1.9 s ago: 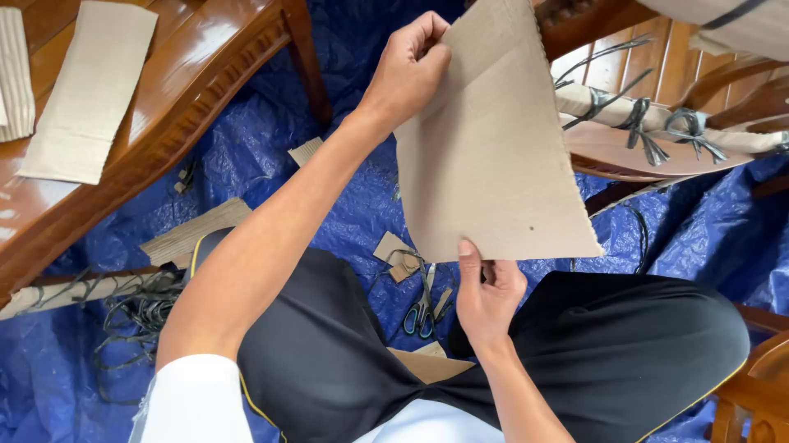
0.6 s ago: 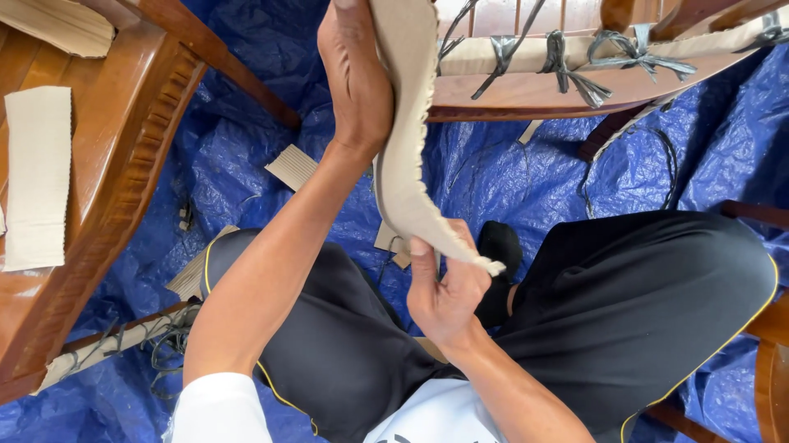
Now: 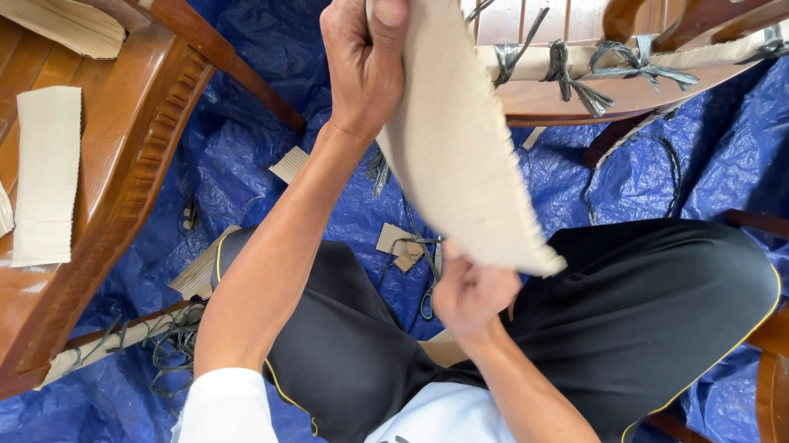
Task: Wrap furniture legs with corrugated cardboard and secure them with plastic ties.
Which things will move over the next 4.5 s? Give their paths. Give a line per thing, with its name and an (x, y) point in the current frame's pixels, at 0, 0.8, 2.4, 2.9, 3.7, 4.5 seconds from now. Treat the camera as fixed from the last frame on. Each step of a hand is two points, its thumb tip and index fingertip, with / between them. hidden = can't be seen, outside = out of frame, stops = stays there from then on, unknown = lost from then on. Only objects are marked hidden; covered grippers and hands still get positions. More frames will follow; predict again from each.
corrugated cardboard sheet: (456, 141) (510, 82) hidden (321, 168) (318, 203) (244, 190)
scissors with black and teal handles: (433, 285) (433, 285) (433, 285) (428, 284) (417, 274) (315, 331)
right hand: (470, 228)/(475, 222) (524, 160)/(521, 171) (434, 291)/(445, 280) (429, 300)/(441, 280) (435, 273)/(444, 276) (383, 331)/(376, 306)

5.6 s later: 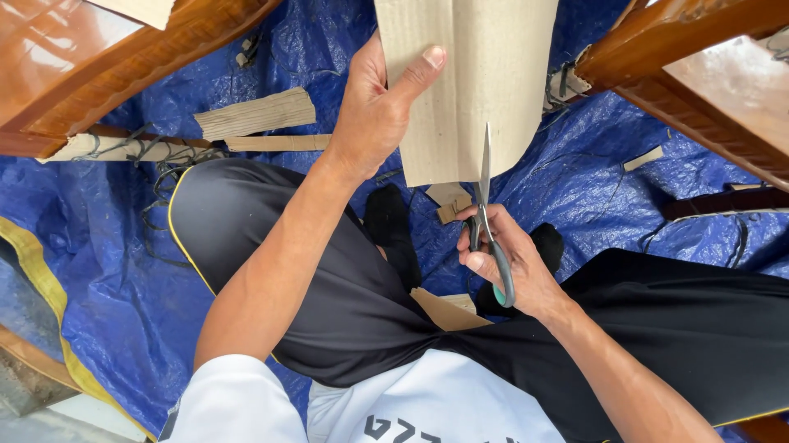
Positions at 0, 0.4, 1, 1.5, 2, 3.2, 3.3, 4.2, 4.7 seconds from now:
corrugated cardboard sheet: (462, 80) (452, 82) (452, 83) (448, 86) (457, 85) (480, 95) (482, 95) (469, 95) (412, 93)
scissors with black and teal handles: (483, 215) (483, 213) (480, 211) (483, 209) (488, 208) (499, 204) (498, 204) (492, 216) (528, 286)
left hand: (439, 60)/(449, 42) (432, 62)/(442, 42) (432, 60)/(440, 38) (451, 80)/(442, 52) (460, 85)/(450, 60) (481, 117)/(473, 98) (483, 119)/(474, 101) (469, 118)/(466, 118) (437, 86)/(431, 74)
right hand: (465, 256)/(459, 220) (468, 253)/(458, 218) (465, 253)/(455, 220) (467, 250)/(459, 223) (468, 249)/(463, 220) (476, 236)/(478, 223) (476, 235)/(479, 224) (469, 249)/(473, 228) (523, 331)/(514, 297)

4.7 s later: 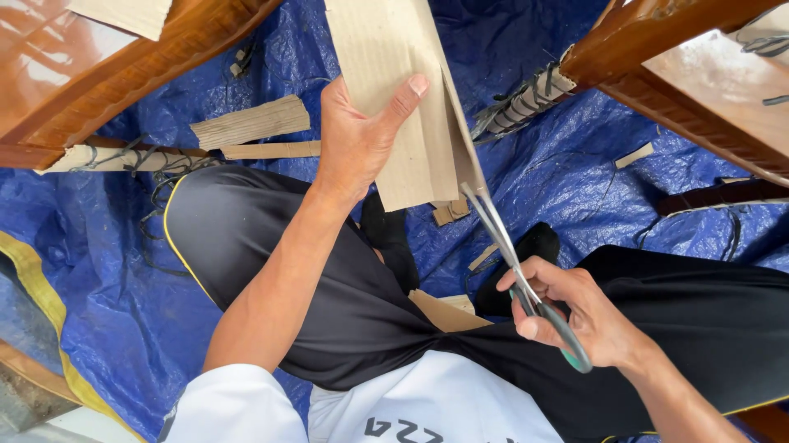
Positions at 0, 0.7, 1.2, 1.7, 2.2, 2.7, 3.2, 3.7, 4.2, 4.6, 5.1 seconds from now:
corrugated cardboard sheet: (397, 92) (400, 79) (391, 75) (385, 76) (419, 84) (473, 102) (473, 102) (466, 102) (470, 121) (473, 142) (461, 180)
scissors with black and teal handles: (520, 281) (518, 211) (509, 212) (512, 212) (498, 196) (505, 160) (503, 168) (501, 168) (490, 183) (499, 177) (506, 171)
left hand: (420, 85)/(415, 73) (422, 93)/(417, 79) (406, 70)/(396, 47) (407, 73)/(397, 50) (439, 89)/(431, 74) (477, 130)/(473, 116) (480, 137)/(479, 123) (479, 128)/(475, 115) (464, 105)/(460, 93) (480, 126)/(475, 122) (488, 149)/(485, 142)
right hand: (517, 325)/(507, 292) (547, 250)/(504, 244) (536, 252)/(497, 245) (544, 252)/(498, 247) (517, 230)/(478, 224) (501, 200)/(482, 184) (488, 204)/(487, 190) (479, 207)/(487, 190) (469, 223)/(483, 203) (473, 218)/(487, 200) (478, 212)/(487, 196)

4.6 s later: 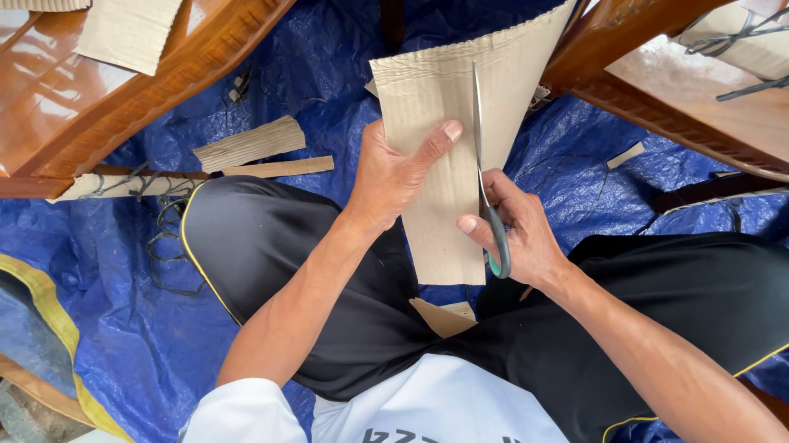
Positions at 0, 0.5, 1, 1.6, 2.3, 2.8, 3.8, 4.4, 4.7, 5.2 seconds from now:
corrugated cardboard sheet: (450, 148) (441, 184) (417, 205) (293, 157) (211, 166) (287, 171) (647, 23) (692, 30) (739, 9) outside
ribbed rectangular cardboard piece: hidden hidden (462, 89) (361, 132) (414, 117) (447, 139) stops
scissors with black and teal handles: (482, 178) (488, 173) (461, 169) (391, 132) (397, 156) (390, 180) (454, 204) stops
left hand: (455, 132)/(452, 127) (464, 153)/(463, 146) (439, 171)/(440, 162) (295, 135)/(296, 122) (192, 148)/(188, 128) (292, 164)/(293, 152) (619, 17)/outside outside outside outside
right hand: (457, 221)/(472, 202) (461, 215)/(471, 198) (442, 211)/(450, 198) (382, 157)/(399, 148) (409, 169)/(411, 152) (397, 202)/(399, 196) (595, 108)/(606, 101) (648, 95)/(653, 108) (716, 57)/(720, 75) (713, 7)/(721, 25)

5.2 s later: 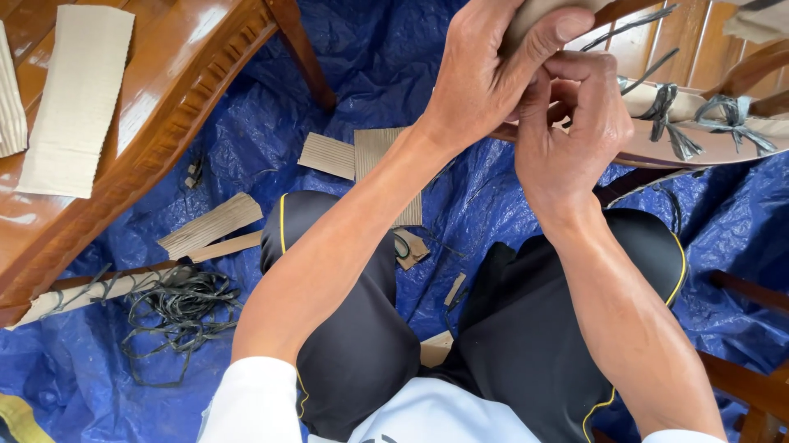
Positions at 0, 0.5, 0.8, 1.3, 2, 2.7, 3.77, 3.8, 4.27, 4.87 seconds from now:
corrugated cardboard sheet: (536, 25) (532, 21) (544, 25) (529, 16) (566, 23) (515, 39) (500, 59) (502, 62) (486, 64) (517, 63)
left hand: (569, 39)/outside (579, 22)/outside (573, 17)/(577, 12) (580, 39)/(582, 6) (561, 35)/(558, 4) (515, 56)/(504, 20) (499, 91)/(486, 46) (500, 91)/(486, 48) (496, 85)/(481, 28) (515, 75)/(509, 79)
right hand: (538, 63)/(549, 76) (531, 68)/(579, 33) (519, 58)/(556, 12) (529, 45)/(553, 18) (549, 38)/(553, 25) (563, 14)/(563, 17) (572, 35)/(551, 43) (573, 37)/(553, 46) (577, 36)/(548, 60) (451, 216)/(456, 215)

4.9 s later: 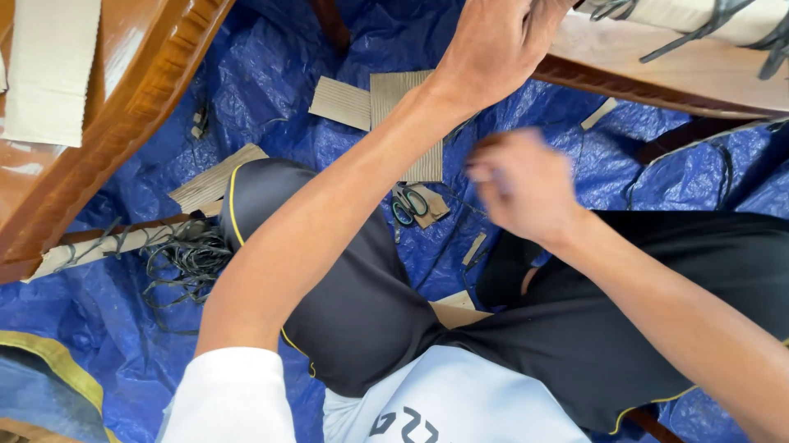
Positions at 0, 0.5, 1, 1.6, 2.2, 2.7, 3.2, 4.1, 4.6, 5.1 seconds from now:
dark grey plastic tie: (466, 203) (465, 184) (465, 174) (669, 36) (571, 32) hidden hidden outside outside outside
left hand: outside (587, 2)/outside outside outside outside outside outside outside outside outside
right hand: (477, 167)/(484, 165) (454, 158)/(452, 142) (473, 155)/(481, 160) (715, 95)/(696, 119) outside outside outside outside outside outside

